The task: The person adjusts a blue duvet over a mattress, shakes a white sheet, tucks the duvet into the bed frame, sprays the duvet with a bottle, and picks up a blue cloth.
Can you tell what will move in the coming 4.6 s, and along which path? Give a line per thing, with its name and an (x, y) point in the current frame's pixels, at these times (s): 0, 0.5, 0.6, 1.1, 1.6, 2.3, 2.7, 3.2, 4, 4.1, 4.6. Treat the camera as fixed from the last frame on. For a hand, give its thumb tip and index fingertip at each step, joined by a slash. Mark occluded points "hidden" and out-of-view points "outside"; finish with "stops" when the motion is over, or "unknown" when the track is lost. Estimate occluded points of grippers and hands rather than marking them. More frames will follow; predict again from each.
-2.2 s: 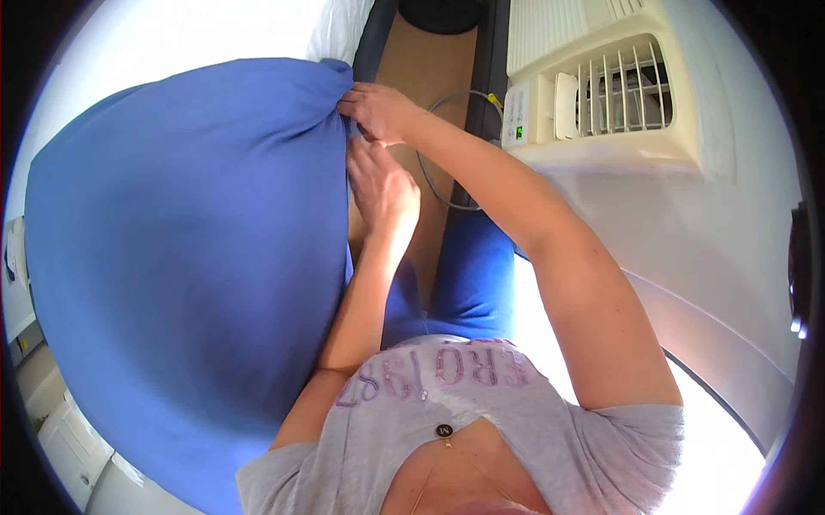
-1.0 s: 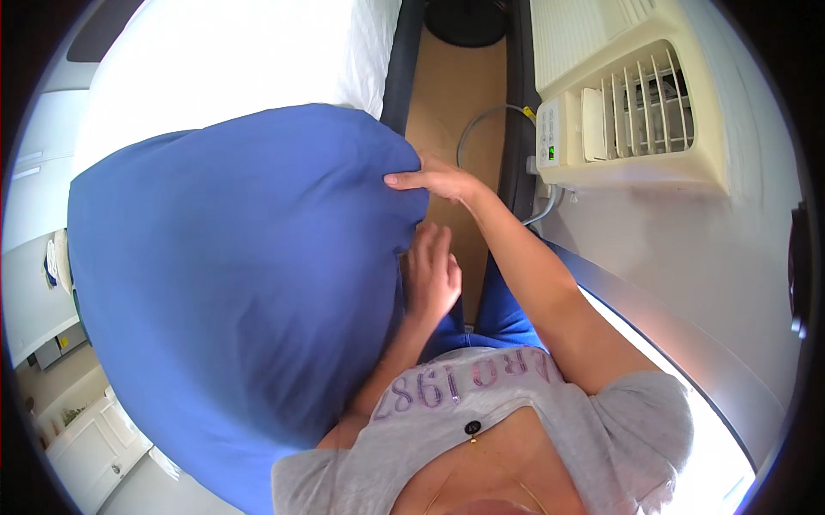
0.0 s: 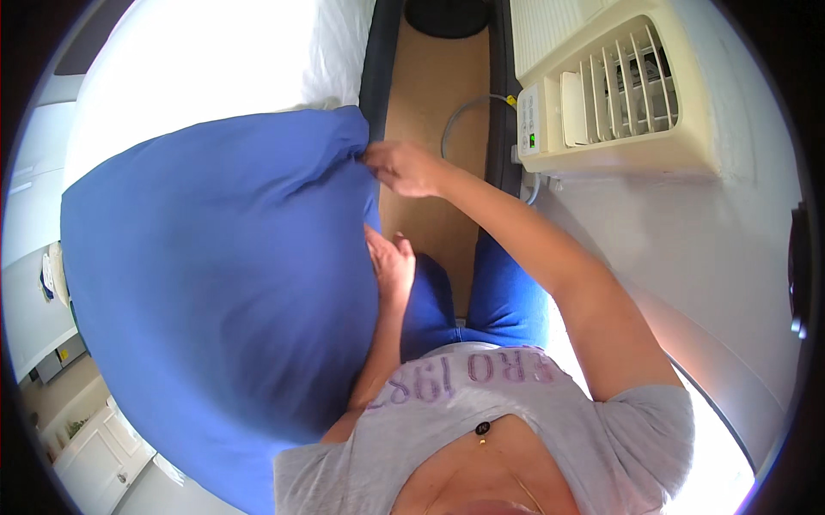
blue duvet: (213, 277) (222, 273) (221, 279) (216, 283) (211, 282) (202, 284) (187, 306) (213, 326) (278, 398) stops
left hand: (399, 235)/(359, 218) (410, 229)/(390, 199) (431, 231)/(406, 199) (380, 224)/(357, 210) (401, 212)/(376, 181) (396, 214)/(361, 182) (422, 247)/(402, 215) (413, 357)/(390, 340) (399, 399)/(382, 388) (402, 391)/(385, 377) (376, 395)/(366, 388)
right hand: (371, 170)/(360, 156) (352, 156)/(349, 152) (346, 147)/(343, 145) (357, 153)/(350, 151) (381, 168)/(355, 161) (378, 135)/(357, 131) (382, 122)/(382, 113) (388, 214)/(382, 197) (381, 294)/(377, 291) (381, 293)/(376, 291) (387, 309)/(377, 302)

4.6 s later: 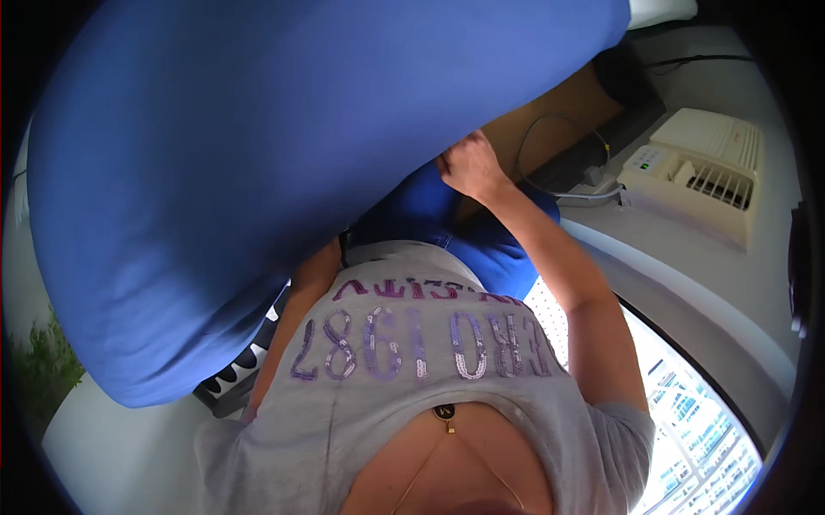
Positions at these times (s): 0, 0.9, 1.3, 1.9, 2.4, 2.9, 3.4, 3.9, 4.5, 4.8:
blue duvet: (226, 129) (228, 134) (225, 108) (252, 141) (251, 136) (243, 128) (221, 115) (220, 114) (219, 132) (211, 96)
left hand: (327, 226)/(319, 211) (316, 232)/(313, 221) (305, 255)/(304, 245) (202, 341)/(198, 337) (200, 344)/(193, 343) (222, 327)/(213, 323) (288, 247)/(281, 232) (297, 254)/(302, 223) (301, 229)/(304, 200) (299, 237)/(303, 208)
right hand: (440, 151)/(437, 138) (407, 167)/(405, 153) (393, 141)/(384, 120) (422, 139)/(408, 121) (425, 137)/(410, 119) (393, 156)/(392, 128) (373, 144)/(376, 121) (380, 134)/(380, 112) (358, 196)/(357, 190) (352, 194)/(352, 191)

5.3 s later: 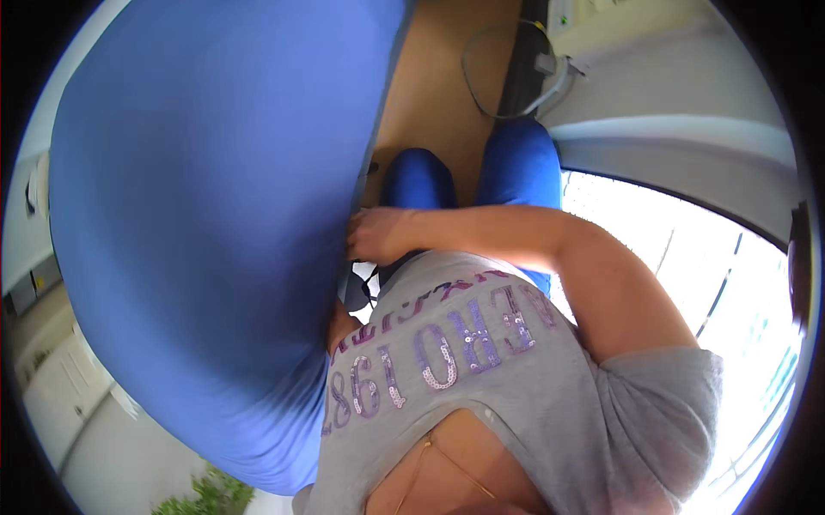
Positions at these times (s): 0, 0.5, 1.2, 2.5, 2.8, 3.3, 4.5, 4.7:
blue duvet: (206, 206) (197, 175) (193, 166) (238, 230) (177, 278) (177, 278) (199, 304) (192, 300)
left hand: (342, 320)/(338, 297) (370, 207)/(340, 179) (376, 134)/(350, 109) (253, 298)/(219, 247) (245, 294)/(208, 235) (177, 373)/(157, 363) (324, 421)/(336, 410) (317, 413)/(314, 398)
right hand: (370, 249)/(361, 250) (373, 145)/(354, 127) (377, 98)/(357, 75) (380, 98)/(392, 89) (372, 165)/(394, 147) (222, 310)/(227, 293) (348, 356)/(321, 340) (344, 349)/(315, 333)

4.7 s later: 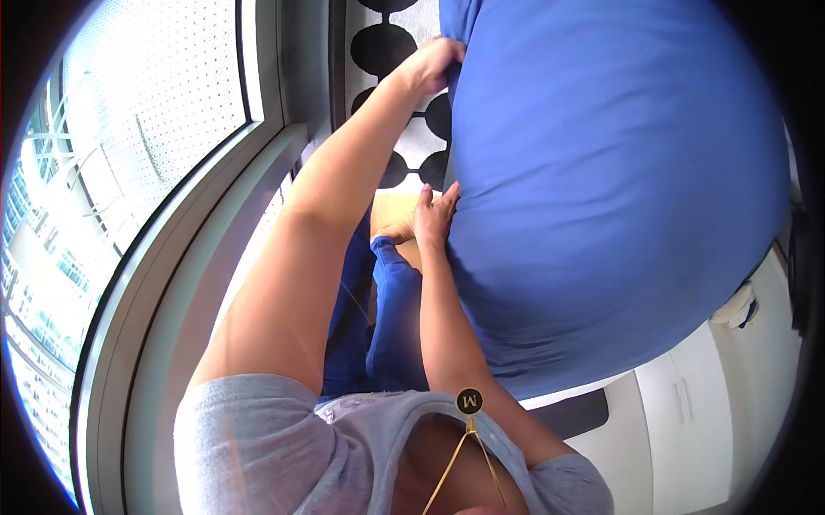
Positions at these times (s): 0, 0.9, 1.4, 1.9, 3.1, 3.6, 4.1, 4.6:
blue duvet: (612, 193) (633, 175) (632, 191) (610, 197) (644, 126) (641, 96) (638, 93) (635, 91)
left hand: (487, 44)/(493, 45) (486, 111)/(503, 102) (462, 128)/(482, 122) (469, 145)/(486, 138) outside unknown
right hand: (428, 186)/(465, 180) (440, 155)/(473, 156) (445, 165)/(479, 163) (396, 250)/(432, 226) (484, 57)/(475, 66) (445, 61)/(468, 66) (417, 27)/(474, 23) (431, 14)/(490, 24)

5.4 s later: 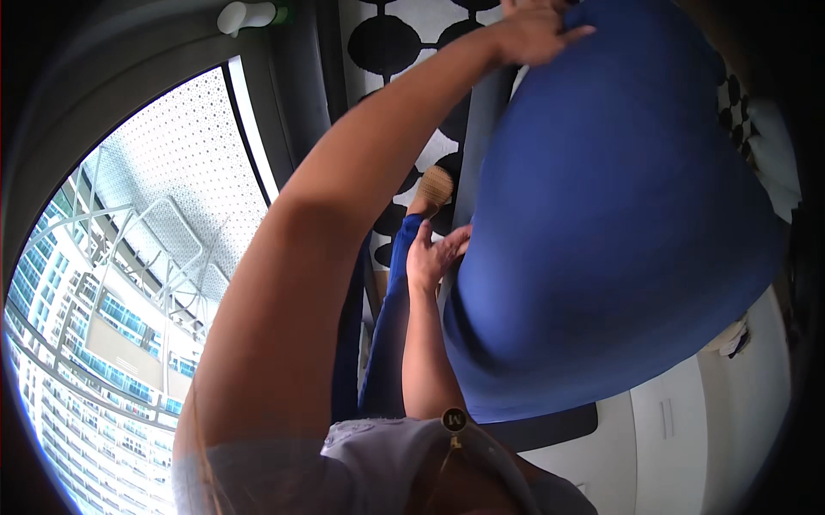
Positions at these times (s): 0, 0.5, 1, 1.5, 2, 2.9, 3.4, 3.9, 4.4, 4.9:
blue duvet: (619, 219) (611, 236) (618, 230) (615, 221) (622, 231) (624, 223) (630, 243) (617, 249) (610, 262) (626, 244)
left hand: (575, 32)/(569, 16) (458, 153)/(466, 146) (498, 144)/(508, 130) (475, 98)/(472, 99) (492, 92)/(461, 83) (485, 138)/(491, 137) (489, 194)/(507, 191) (448, 241)/(467, 236) (460, 239)/(465, 231) (464, 242)/(467, 232)
right hand: (429, 220)/(479, 222) (437, 224)/(469, 220) (436, 203)/(484, 194) (442, 224)/(478, 216) (438, 202)/(489, 199) (433, 208)/(483, 200) (459, 186)/(504, 183) (432, 237)/(480, 231) (423, 255)/(461, 246) (437, 246)/(460, 225)

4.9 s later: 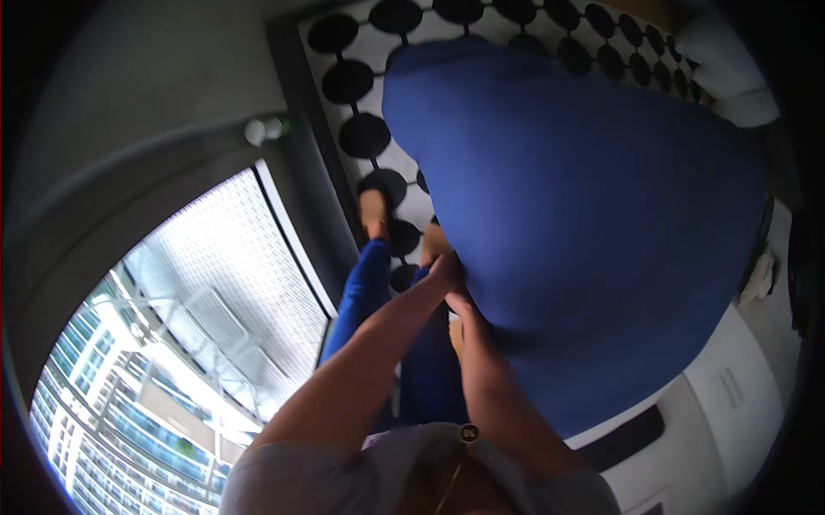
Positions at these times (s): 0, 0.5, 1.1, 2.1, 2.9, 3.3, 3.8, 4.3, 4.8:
blue duvet: (599, 225) (675, 305) (675, 305) (592, 254) (570, 217) (559, 220) (583, 187) (600, 186) (611, 194)
left hand: (461, 272)/(462, 265) (317, 142)/(327, 128) (455, 43)/(467, 51) (521, 71)/(515, 67) (513, 57)/(494, 65) (494, 64)/(475, 66) (486, 56)/(469, 41) (515, 80)/(512, 76) (495, 84)/(483, 98)
right hand: (438, 279)/(452, 258) (558, 163)/(605, 166) (520, 154)/(581, 164) (407, 95)/(404, 118) (447, 118)/(443, 126) (428, 111)/(429, 120) (437, 58)/(438, 77) (416, 51)/(423, 70) (409, 61)/(422, 77)

